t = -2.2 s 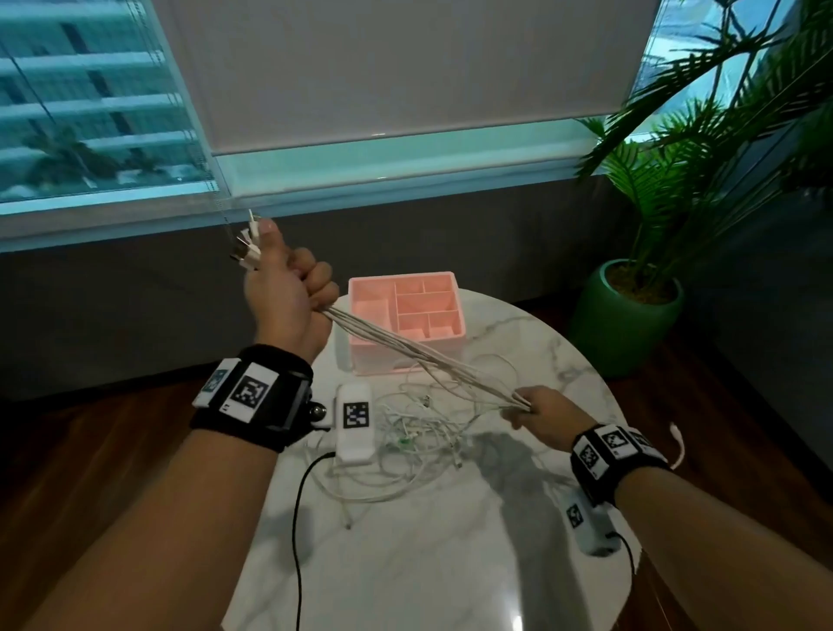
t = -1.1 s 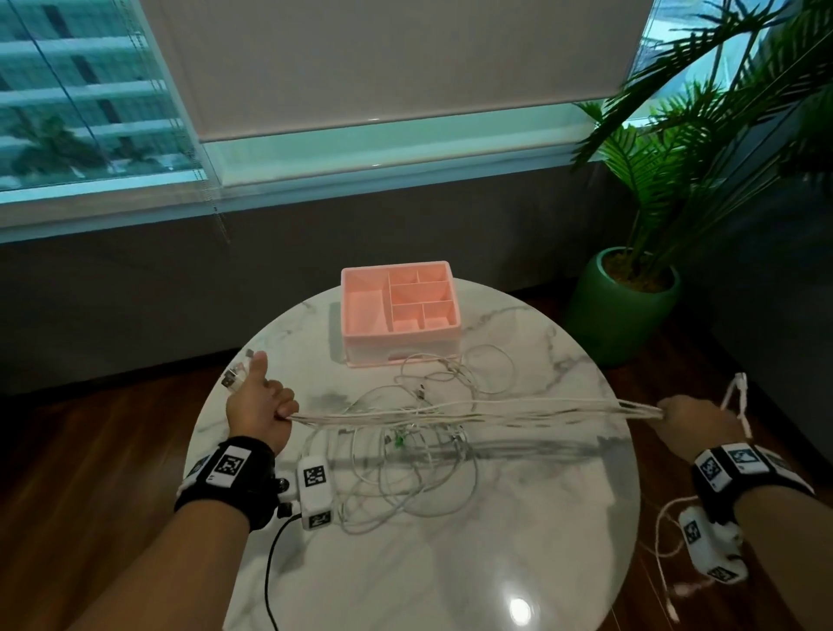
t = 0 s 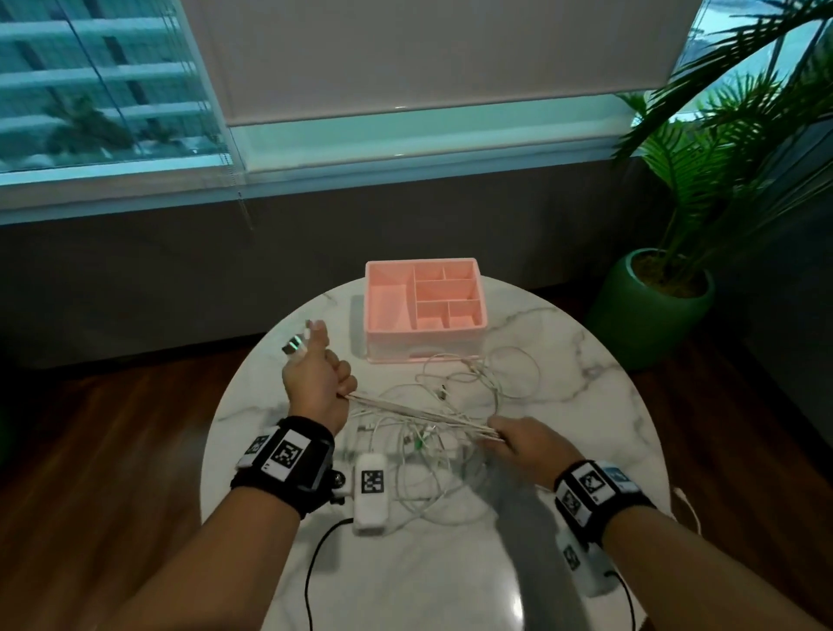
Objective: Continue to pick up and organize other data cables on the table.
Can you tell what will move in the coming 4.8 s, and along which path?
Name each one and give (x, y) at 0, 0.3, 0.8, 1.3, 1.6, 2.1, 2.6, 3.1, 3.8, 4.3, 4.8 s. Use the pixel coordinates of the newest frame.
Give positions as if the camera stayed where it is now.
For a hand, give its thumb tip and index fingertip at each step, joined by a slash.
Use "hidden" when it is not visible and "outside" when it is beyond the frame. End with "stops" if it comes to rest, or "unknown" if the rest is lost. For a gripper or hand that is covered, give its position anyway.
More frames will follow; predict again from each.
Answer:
bundle of white data cables: (436, 418) (478, 437) (461, 485) (442, 476) (447, 481) (481, 443) (433, 434) (448, 443) (453, 473) (462, 470) (425, 459)
white data cable with green tip: (422, 446) (422, 446) (422, 446) (422, 446) (422, 446) (509, 356) (398, 376) (427, 387) (455, 386) (430, 330) (432, 376)
left hand: (322, 325)/(323, 345) (363, 376)/(351, 388) (374, 383)/(353, 406) (377, 360)/(367, 380) (379, 360)/(371, 382) (386, 334)/(377, 357) (377, 329)/(388, 363) (333, 331)/(341, 360) (333, 323)/(327, 364) (353, 321)/(347, 360) (413, 341)/(402, 354)
right hand: (474, 441)/(494, 452) (568, 439)/(587, 453) (532, 496)/(544, 488) (483, 434)/(497, 433) (499, 455)/(508, 449) (530, 250)/(531, 251) (394, 361)/(400, 359) (469, 396)/(469, 399) (501, 346)/(508, 363) (447, 311)/(434, 315) (403, 373)/(392, 360)

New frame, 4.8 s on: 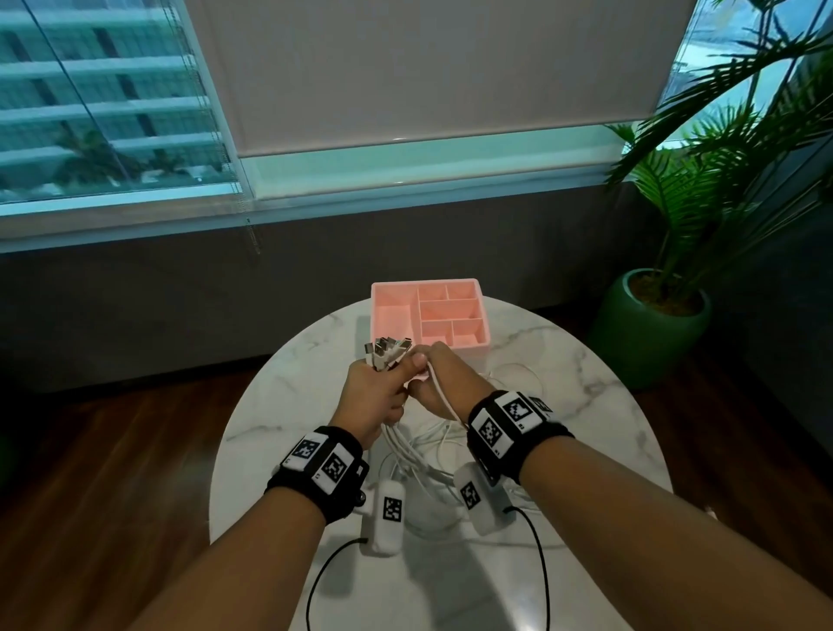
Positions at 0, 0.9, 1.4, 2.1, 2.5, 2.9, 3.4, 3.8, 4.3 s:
bundle of white data cables: (433, 472) (454, 473) (480, 486) (484, 484) (493, 489) (407, 433) (449, 443) (486, 438) (470, 465)
white data cable with green tip: (440, 390) (459, 373) (434, 280) (571, 331) (596, 475) (606, 468) hidden hidden hidden
left hand: (420, 358)/(410, 370) (369, 355)/(366, 355) (365, 368)/(360, 375) (354, 360)/(360, 369) (342, 351)/(356, 372) (342, 332)/(353, 363) (316, 340)/(328, 378) (323, 356)/(327, 390) (339, 374)/(331, 404)
right hand: (410, 388)/(400, 377) (493, 406)/(494, 420) (459, 252)/(462, 249) (667, 334)/(652, 328) (719, 459)/(723, 470) (392, 448)/(397, 412) (476, 468)/(503, 480) (588, 453)/(619, 486) (579, 471)/(599, 485)

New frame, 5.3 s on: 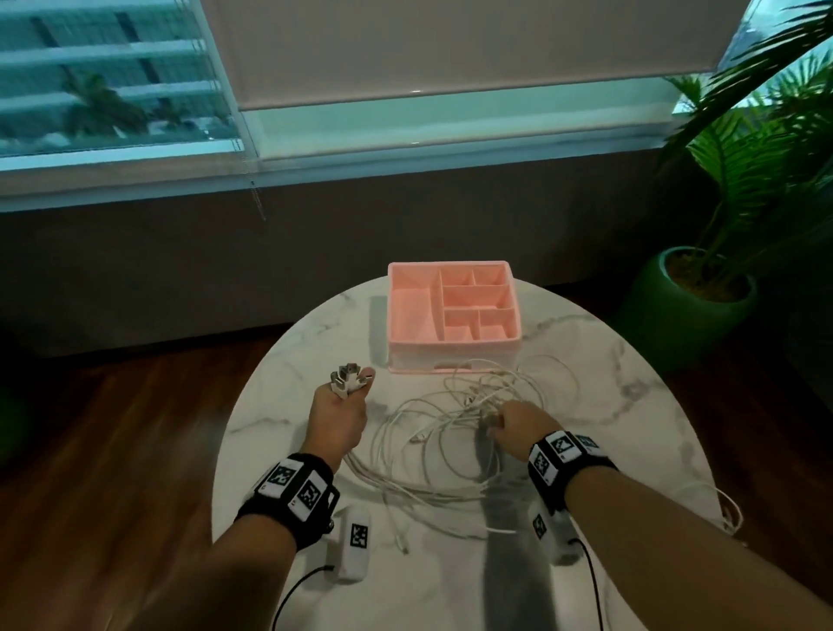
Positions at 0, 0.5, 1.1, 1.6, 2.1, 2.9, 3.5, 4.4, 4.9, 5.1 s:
bundle of white data cables: (449, 496) (455, 507) (411, 492) (419, 501) (432, 471) (440, 483) (422, 477) (442, 477) (461, 485) (446, 478)
white data cable: (475, 416) (476, 414) (382, 395) (387, 420) (418, 434) (388, 346) (403, 359) (434, 390) (447, 261) (435, 266)
left hand: (370, 371)/(360, 389) (376, 371)/(363, 394) (373, 359)/(389, 392) (366, 368)/(368, 394) (305, 355)/(325, 378) (353, 332)/(351, 370) (399, 355)/(401, 355) (355, 329)/(364, 355) (390, 346)/(397, 360) (398, 343)/(400, 347)
right hand: (489, 427)/(499, 423) (496, 422)/(493, 422) (377, 384)/(367, 383) (384, 419)/(366, 379) (468, 453)/(469, 461) (395, 305)/(395, 320) (390, 313)/(396, 336) (471, 398)/(474, 403) (478, 254)/(461, 272) (450, 276)/(433, 289)

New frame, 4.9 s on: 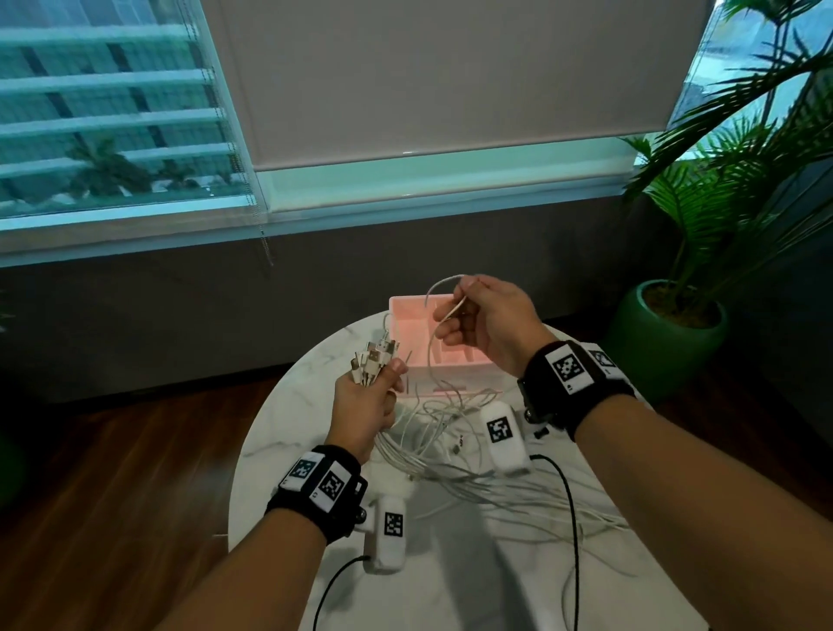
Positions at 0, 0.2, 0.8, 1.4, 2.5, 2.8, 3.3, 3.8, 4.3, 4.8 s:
bundle of white data cables: (462, 480) (448, 473) (459, 472) (497, 487) (429, 453) (468, 459) (541, 438) (479, 509) (433, 506) (406, 490)
white data cable: (442, 286) (433, 290) (426, 388) (595, 334) hidden hidden hidden hidden hidden hidden
left hand: (397, 360)/(402, 373) (404, 356)/(405, 360) (394, 350)/(398, 365) (379, 355)/(376, 366) (352, 345)/(344, 374) (348, 353)/(340, 371) (390, 383)/(380, 409) (373, 399)/(361, 429) (381, 433)/(394, 437) (375, 392)/(363, 408)
right hand: (467, 279)/(454, 293) (445, 297)/(432, 307) (449, 395)/(443, 400) (647, 352)/(643, 358) (425, 460)/(444, 460) (518, 491)/(535, 501) (686, 418)/(698, 429) (568, 509)/(576, 483) (368, 421)/(366, 380) (378, 509)/(389, 493)

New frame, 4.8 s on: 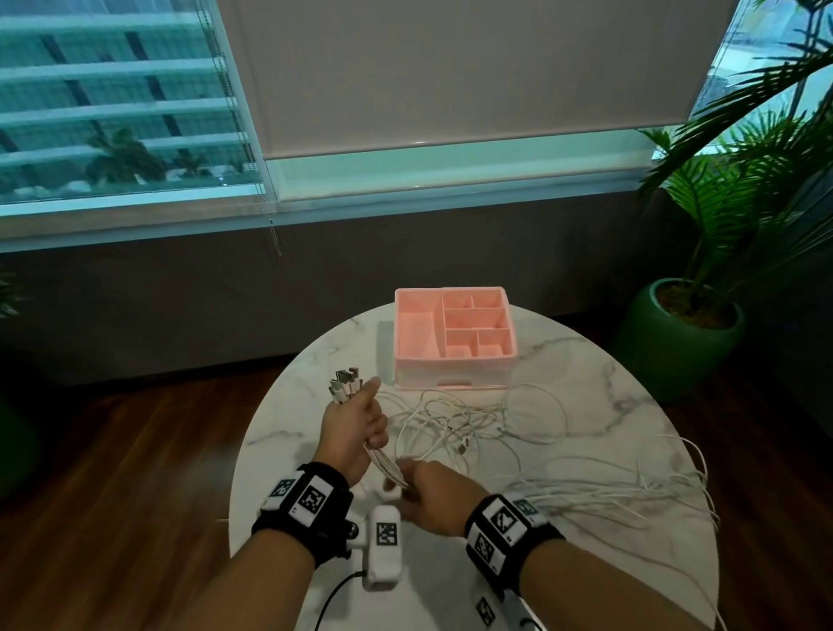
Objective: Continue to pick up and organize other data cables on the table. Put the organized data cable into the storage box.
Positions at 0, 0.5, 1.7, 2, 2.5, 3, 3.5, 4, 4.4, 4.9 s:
bundle of white data cables: (406, 484) (478, 481) (473, 491) (470, 484) (441, 479) (441, 481) (461, 455) (473, 468) (473, 480) (479, 478)
white data cable: hidden (511, 422) (518, 392) (461, 314) (389, 405) (402, 435) (454, 438) (513, 409) (471, 316) (464, 346)
left hand: (377, 384)/(364, 401) (351, 397)/(336, 421) (386, 377)/(366, 403) (389, 364)/(376, 395) (366, 379)/(375, 389) (380, 370)/(400, 387) (327, 363)/(333, 389) (314, 364)/(313, 394) (378, 357)/(366, 384) (381, 360)/(367, 387)
right hand: (377, 502)/(389, 487) (580, 489)/(579, 496) (533, 409)/(536, 414) (473, 319)/(469, 335) (392, 415)/(392, 425) (415, 453)/(411, 453) (517, 448)/(506, 449) (610, 405)/(604, 405) (523, 363)/(499, 351) (530, 328)/(518, 341)

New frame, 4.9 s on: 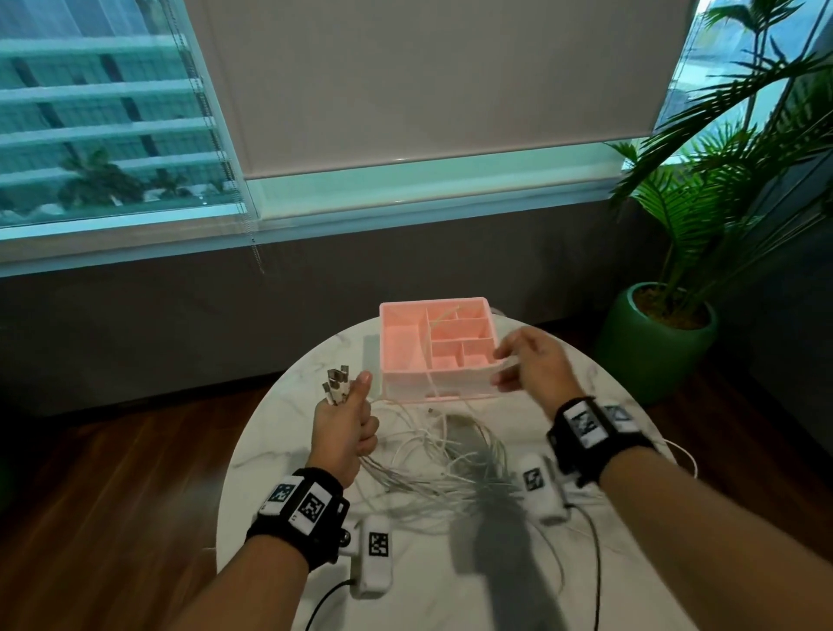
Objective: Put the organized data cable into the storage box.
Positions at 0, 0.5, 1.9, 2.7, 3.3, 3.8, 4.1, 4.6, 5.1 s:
bundle of white data cables: (469, 488) (520, 484) (533, 437) (485, 477) (485, 478) (457, 498) (451, 493) (455, 480) (469, 481)
white data cable: (449, 358) (609, 434) hidden hidden hidden hidden hidden hidden hidden
thin white data cable: hidden hidden (461, 432) (461, 432) (461, 432) (467, 427) (429, 346) (396, 433) (470, 408)
left hand: (367, 375)/(354, 403) (379, 352)/(371, 383) (402, 409)/(393, 418) (346, 410)/(334, 428) (333, 382)/(333, 409) (349, 396)/(343, 422) (363, 394)/(353, 416) (351, 375)/(354, 386) (331, 388)/(331, 396)
right hand: (512, 338)/(500, 350) (674, 440)/(675, 445) (661, 408)/(677, 420) (609, 477)/(617, 488) (569, 509)/(587, 489) (469, 430)/(470, 428) (444, 356)/(434, 363) (406, 446)/(400, 451) (557, 413)/(565, 426)

